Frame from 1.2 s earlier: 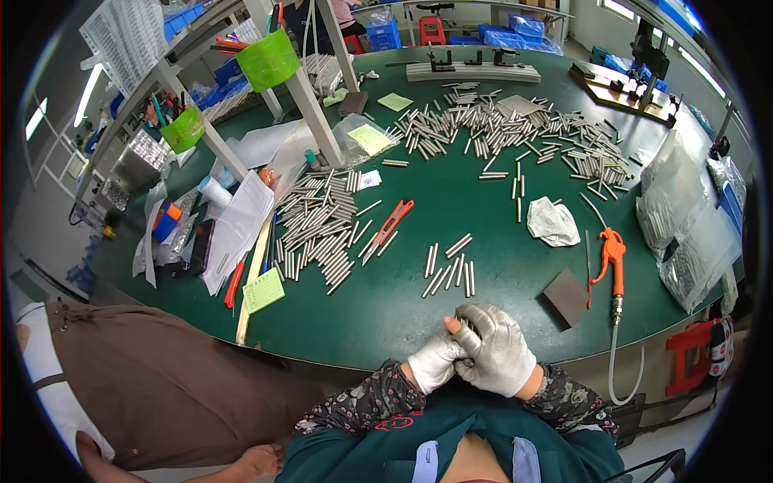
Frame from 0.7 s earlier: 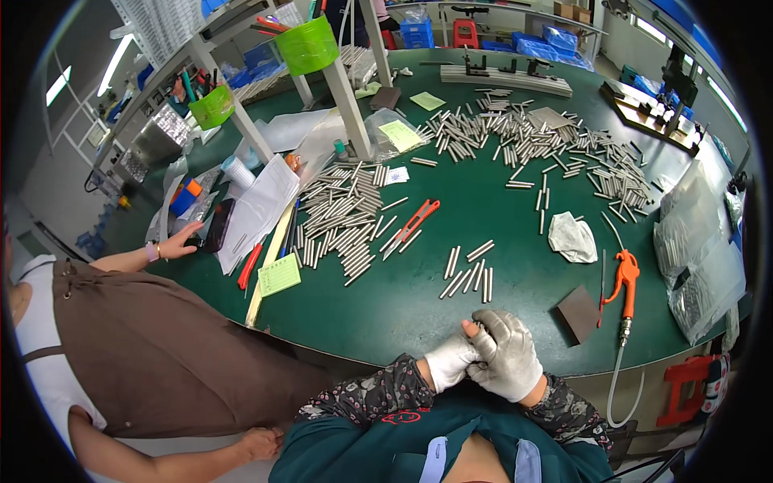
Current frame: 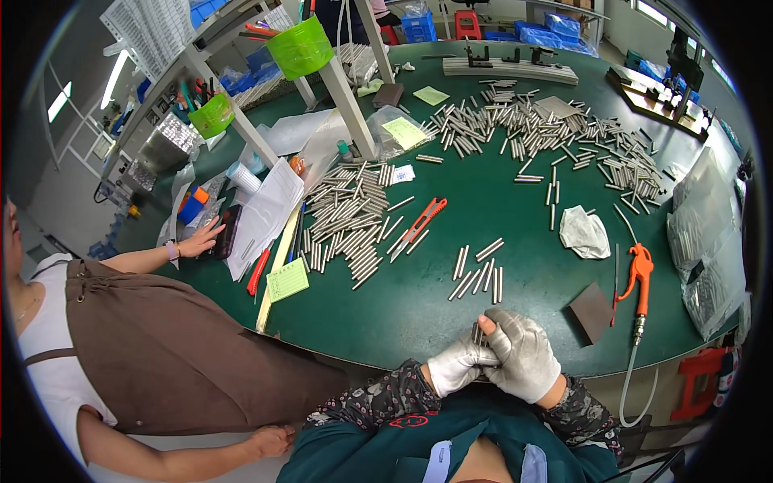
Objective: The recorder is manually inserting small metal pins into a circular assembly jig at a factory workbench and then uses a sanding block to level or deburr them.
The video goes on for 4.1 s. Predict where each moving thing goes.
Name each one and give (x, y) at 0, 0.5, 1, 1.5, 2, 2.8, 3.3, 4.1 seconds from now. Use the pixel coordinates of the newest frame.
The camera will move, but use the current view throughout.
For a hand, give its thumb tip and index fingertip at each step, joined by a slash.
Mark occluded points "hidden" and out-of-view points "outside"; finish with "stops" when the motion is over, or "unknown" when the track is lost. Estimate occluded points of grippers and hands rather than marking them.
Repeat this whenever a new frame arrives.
bundle of metal pins: (479, 337) (485, 338) (475, 341) (474, 335) (475, 337) (460, 320) (471, 321) (477, 330)
brown sanding block: (589, 314) (589, 314) (589, 314) (589, 314) (589, 314) (582, 308) (552, 291) (527, 284)
left hand: (500, 357)/(509, 337) (501, 364)/(512, 341) (495, 363)/(504, 337) (495, 357)/(503, 327) (496, 357)/(504, 324) (478, 341)/(468, 301) (479, 342)/(477, 305) (482, 351)/(485, 313)
right hand: (491, 361)/(483, 315) (488, 361)/(483, 316) (476, 367)/(473, 320) (479, 361)/(477, 313) (481, 362)/(476, 315) (571, 328)/(598, 286) (528, 322)/(537, 285) (507, 323)/(510, 288)

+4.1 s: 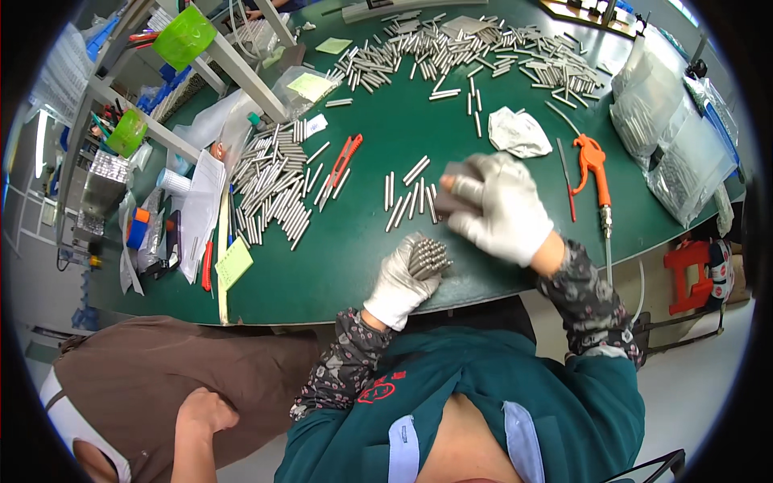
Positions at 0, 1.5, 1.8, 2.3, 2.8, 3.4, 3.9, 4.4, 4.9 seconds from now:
brown sanding block: (458, 193) (480, 197) (472, 207) (470, 208) (477, 205) (449, 267) (434, 258) (438, 256) (494, 200)
right hand: (451, 241)/(443, 203) (468, 243)/(467, 207) (468, 250)/(464, 209) (469, 249)/(465, 209) (473, 250)/(466, 207) (465, 284)/(452, 244) (456, 278)/(436, 238) (451, 261)/(441, 232) (490, 225)/(492, 185)

